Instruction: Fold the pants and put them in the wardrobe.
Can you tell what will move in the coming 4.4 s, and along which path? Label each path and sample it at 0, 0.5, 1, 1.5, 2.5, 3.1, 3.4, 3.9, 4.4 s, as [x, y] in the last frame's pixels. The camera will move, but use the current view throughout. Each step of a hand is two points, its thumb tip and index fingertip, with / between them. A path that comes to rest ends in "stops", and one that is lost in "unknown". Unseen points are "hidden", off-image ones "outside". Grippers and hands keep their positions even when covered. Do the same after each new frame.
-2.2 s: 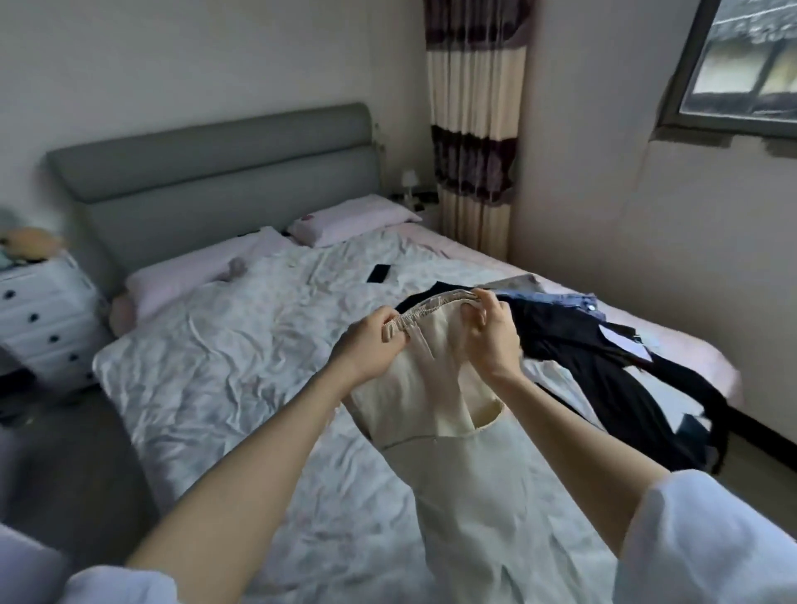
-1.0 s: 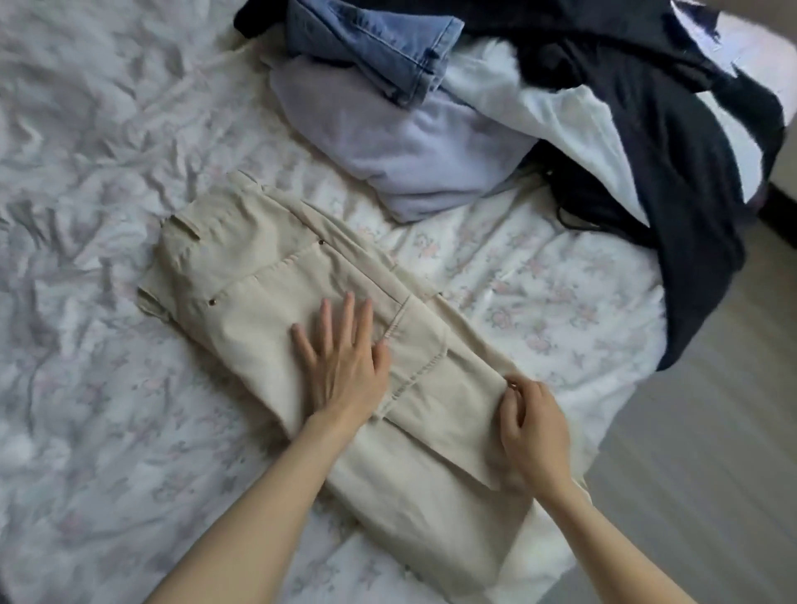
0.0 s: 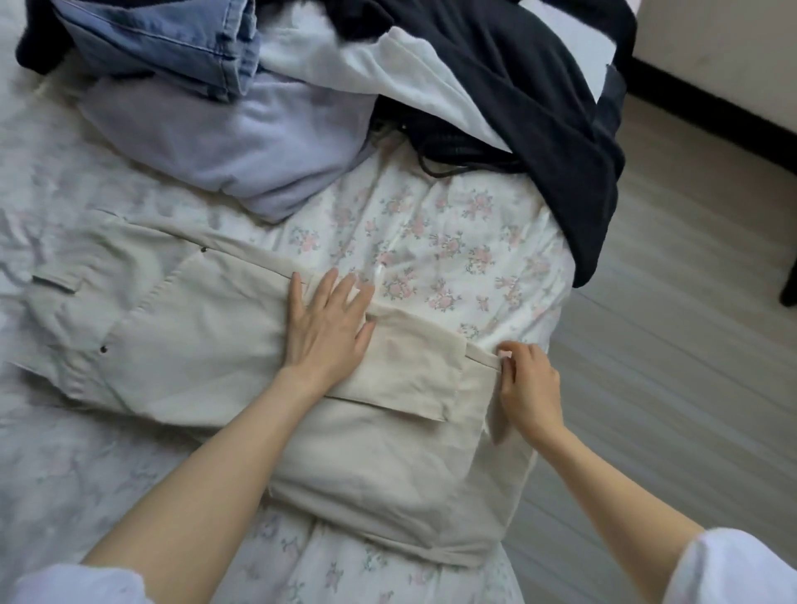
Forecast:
beige cargo pants: [305, 380] [303, 400] [262, 373] [246, 361] [345, 426] [350, 425] [353, 412] [324, 387] [234, 368]
left hand: [368, 322]/[360, 299] [208, 337]/[187, 308] [117, 316]/[20, 314] [81, 269]/[73, 269] [301, 390]/[247, 332] [235, 370]/[213, 344] [247, 376]/[242, 366] [212, 380]/[198, 342] [9, 306]/outside
right hand: [510, 355]/[502, 344] [267, 349]/[252, 319] [186, 311]/[166, 277] [189, 311]/[170, 278] [364, 322]/[368, 293] [331, 355]/[311, 323] [281, 279]/[300, 241] [253, 280]/[280, 264] [126, 190]/[145, 138]

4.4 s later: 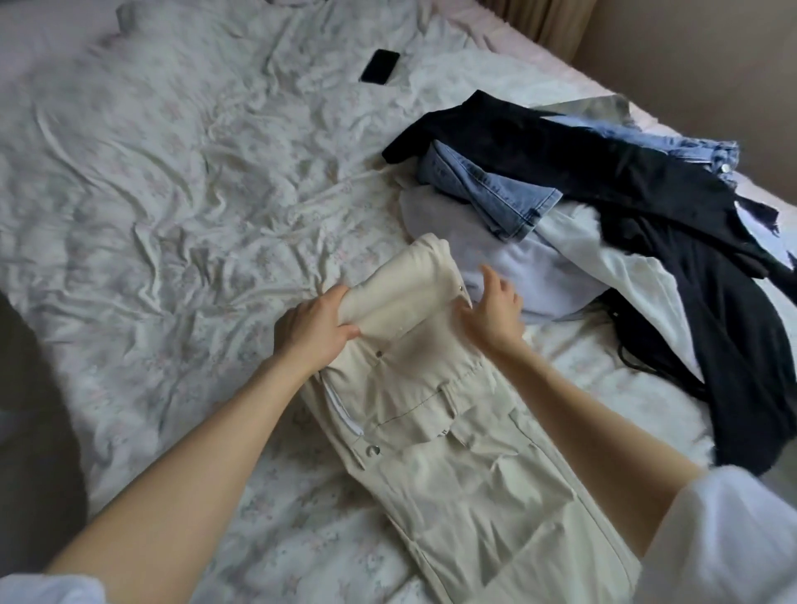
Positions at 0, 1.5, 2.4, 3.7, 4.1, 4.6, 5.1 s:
beige cargo pants: [455, 436] [521, 565] [499, 538] [413, 502] [454, 500] [452, 505] [451, 506]
left hand: [359, 319]/[346, 286] [476, 569]/[466, 504] [454, 464]/[418, 431] [373, 409]/[364, 368] outside/[520, 556] [454, 511]/[428, 458] [333, 485]/[320, 493]
right hand: [459, 290]/[480, 263] [579, 520]/[602, 474] [531, 467]/[531, 427] [440, 395]/[407, 388] [550, 503]/[532, 499] [464, 508]/[465, 457] [465, 409]/[472, 385]

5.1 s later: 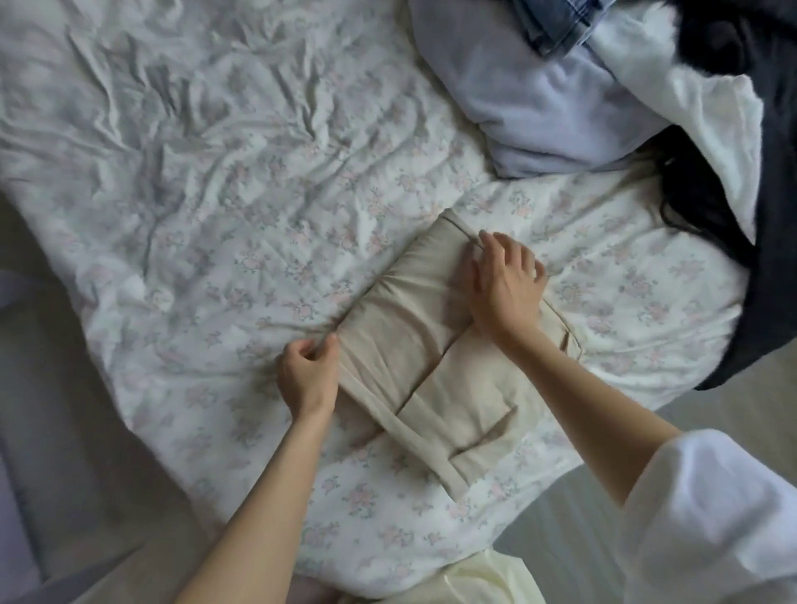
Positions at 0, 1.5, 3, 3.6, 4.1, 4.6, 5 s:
beige cargo pants: [448, 355] [453, 354] outside hidden hidden hidden hidden
left hand: [326, 334]/[314, 342] [445, 317]/[410, 253] outside unknown
right hand: [472, 256]/[481, 235] [506, 367]/[529, 340] outside unknown

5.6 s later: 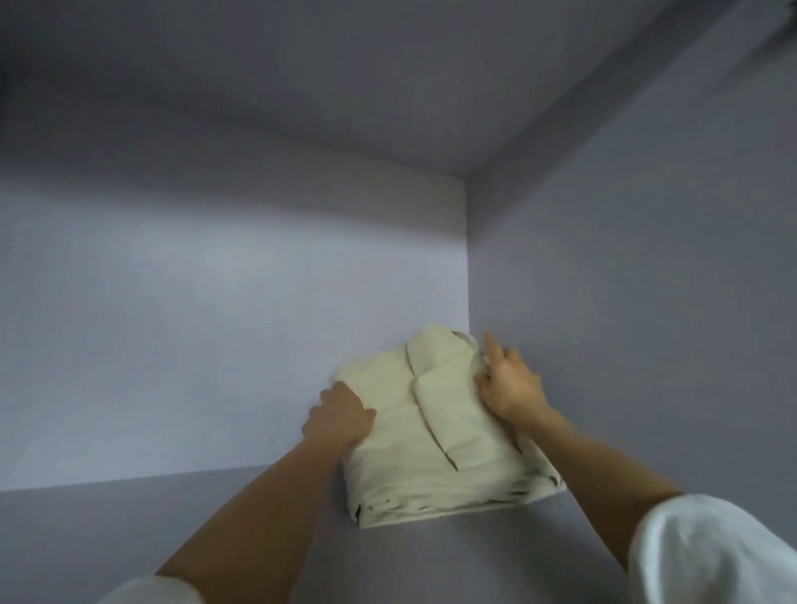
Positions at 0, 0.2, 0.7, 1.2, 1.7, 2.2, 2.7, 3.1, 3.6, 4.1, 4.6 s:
beige cargo pants: [436, 430] [441, 469] [432, 463] outside hidden hidden hidden hidden hidden hidden hidden
left hand: [372, 406]/[335, 381] [393, 409]/[379, 376] [426, 482]/[399, 450] outside unknown
right hand: [478, 370]/[487, 330] [445, 399]/[437, 376] [480, 468]/[480, 459] outside unknown

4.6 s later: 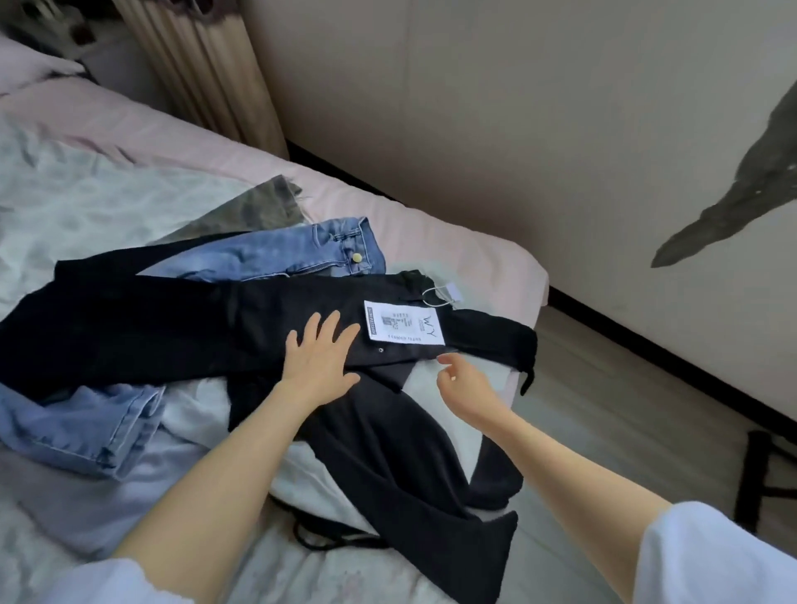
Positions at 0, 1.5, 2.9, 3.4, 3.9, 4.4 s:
left hand: [359, 370]/[353, 318] outside unknown
right hand: [447, 370]/[439, 354] outside unknown

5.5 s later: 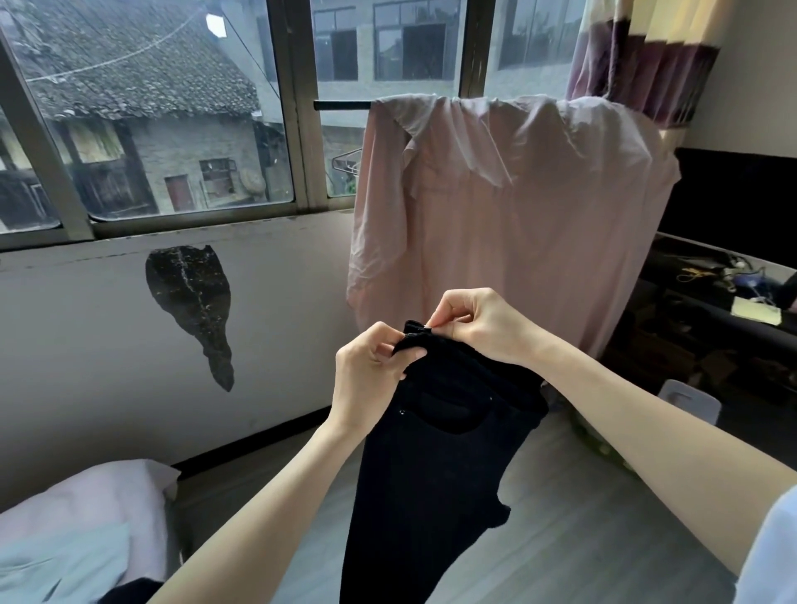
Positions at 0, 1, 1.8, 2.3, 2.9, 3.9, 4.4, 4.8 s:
black pants with paper tag: [430, 467] [405, 459] outside hidden hidden outside outside outside
left hand: [420, 350]/[407, 353] [394, 326]/[376, 324] outside unknown
right hand: [430, 327]/[430, 334] [479, 330]/[495, 291] [423, 468]/[395, 436] unknown

